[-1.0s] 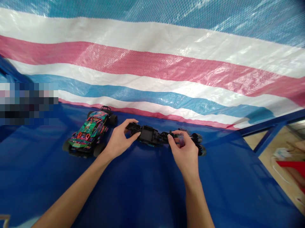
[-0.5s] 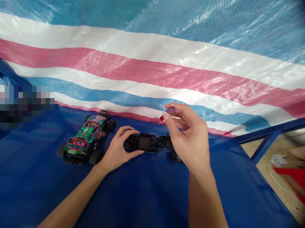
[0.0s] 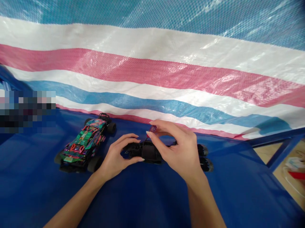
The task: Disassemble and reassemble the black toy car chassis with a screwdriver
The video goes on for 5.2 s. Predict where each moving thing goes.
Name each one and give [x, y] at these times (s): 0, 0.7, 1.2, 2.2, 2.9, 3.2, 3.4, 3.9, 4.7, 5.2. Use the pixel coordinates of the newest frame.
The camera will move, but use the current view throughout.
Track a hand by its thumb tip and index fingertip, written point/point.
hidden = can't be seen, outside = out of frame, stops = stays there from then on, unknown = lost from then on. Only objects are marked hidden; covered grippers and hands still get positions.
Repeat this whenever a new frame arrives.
black toy car chassis: [150, 152] [148, 154] [149, 156] [147, 155] [146, 154] [143, 155] [142, 154] [141, 153] [142, 159] [142, 158]
purple-handled screwdriver: [154, 130] [148, 132] [149, 136] [142, 139] [143, 137] [141, 137] [141, 136] [139, 137] [142, 139] [138, 137]
left hand: [143, 157]/[141, 142] [144, 161]/[140, 145] [143, 165]/[140, 150] [142, 161]/[139, 147] [142, 160]/[139, 146] [139, 156]/[139, 147] [138, 156]/[138, 148] [136, 155]/[137, 149] [136, 158]/[137, 152] [136, 159]/[138, 153]
right hand: [152, 131]/[149, 125] [147, 132]/[143, 127] [149, 136]/[145, 131] [144, 139]/[139, 136] [140, 138]/[137, 133] [140, 138]/[137, 129] [140, 136]/[138, 126] [135, 140]/[136, 130] [137, 140]/[138, 131] [137, 140]/[133, 128]

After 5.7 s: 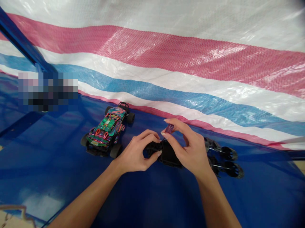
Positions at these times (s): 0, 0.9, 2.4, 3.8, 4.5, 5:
purple-handled screwdriver: [169, 130] [170, 134] [171, 138] [172, 134] [171, 133] [172, 131]
right hand: [165, 132]/[164, 120] [165, 135]/[164, 124] [164, 140]/[163, 132] [168, 137]/[166, 122] stops

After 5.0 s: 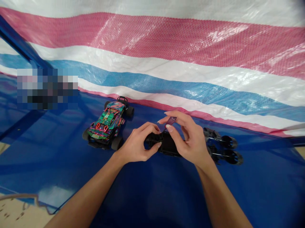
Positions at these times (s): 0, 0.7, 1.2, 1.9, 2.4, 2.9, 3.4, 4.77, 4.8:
black toy car chassis: [168, 144] [168, 145] [168, 145] [169, 145] [167, 146] [170, 145] [173, 149] stops
purple-handled screwdriver: [170, 122] [168, 127] [169, 127] [171, 122] [165, 128] [181, 121] [175, 127] [173, 131] [172, 131]
left hand: [159, 145]/[159, 138] [157, 144]/[159, 138] [157, 144]/[158, 138] [158, 144]/[158, 139] [157, 144]/[158, 138] [158, 145]/[159, 140] [162, 154]/[159, 145] [160, 154]/[159, 147] [159, 154]/[159, 147]
right hand: [167, 128]/[164, 113] [161, 131]/[161, 123] [162, 130]/[161, 123] [167, 128]/[165, 111] [161, 132]/[158, 119] [176, 128]/[178, 106] [171, 132]/[167, 119] [168, 134]/[165, 126] [168, 134]/[164, 126]

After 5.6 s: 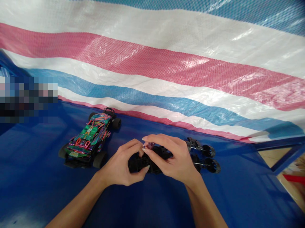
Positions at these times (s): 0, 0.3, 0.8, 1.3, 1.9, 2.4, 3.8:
left hand: [144, 166]/[143, 159] [144, 165]/[144, 157] [144, 165]/[141, 158] [145, 166]/[146, 154] [145, 166]/[147, 154] [145, 166]/[146, 156] [146, 166]/[148, 154]

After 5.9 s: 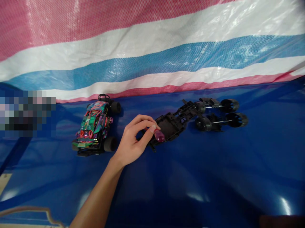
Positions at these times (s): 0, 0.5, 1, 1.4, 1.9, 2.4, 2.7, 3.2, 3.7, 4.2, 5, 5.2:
black toy car chassis: [170, 126] [168, 126] [169, 126] [167, 129] [160, 132] [160, 130] [158, 129] [162, 133] [159, 128] [156, 125] stops
purple-handled screwdriver: [159, 135] [161, 134] [159, 135] [156, 134] [158, 127] [161, 120] [159, 121] [158, 126] [152, 122] [160, 123] [171, 119] [168, 122]
left hand: [156, 127]/[161, 130] [155, 128]/[160, 131] [155, 127]/[159, 131] [156, 127]/[157, 132] [153, 135]/[155, 127] [154, 138]/[155, 126] [153, 142]/[155, 130] [146, 130]/[156, 126] [148, 133]/[157, 125] stops

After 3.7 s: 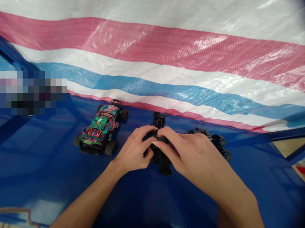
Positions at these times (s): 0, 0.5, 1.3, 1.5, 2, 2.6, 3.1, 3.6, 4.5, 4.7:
purple-handled screwdriver: [162, 139] [168, 141] [179, 141] [175, 143] [168, 145] [167, 142] [167, 143] [168, 144] hidden hidden
right hand: [159, 143]/[157, 139] [162, 141]/[156, 136] [170, 135]/[162, 136] [166, 136]/[158, 137] [159, 142]/[158, 145] [161, 142]/[158, 141] [163, 138]/[153, 128] [163, 142]/[154, 129] [162, 138]/[158, 134] [161, 140]/[155, 126]

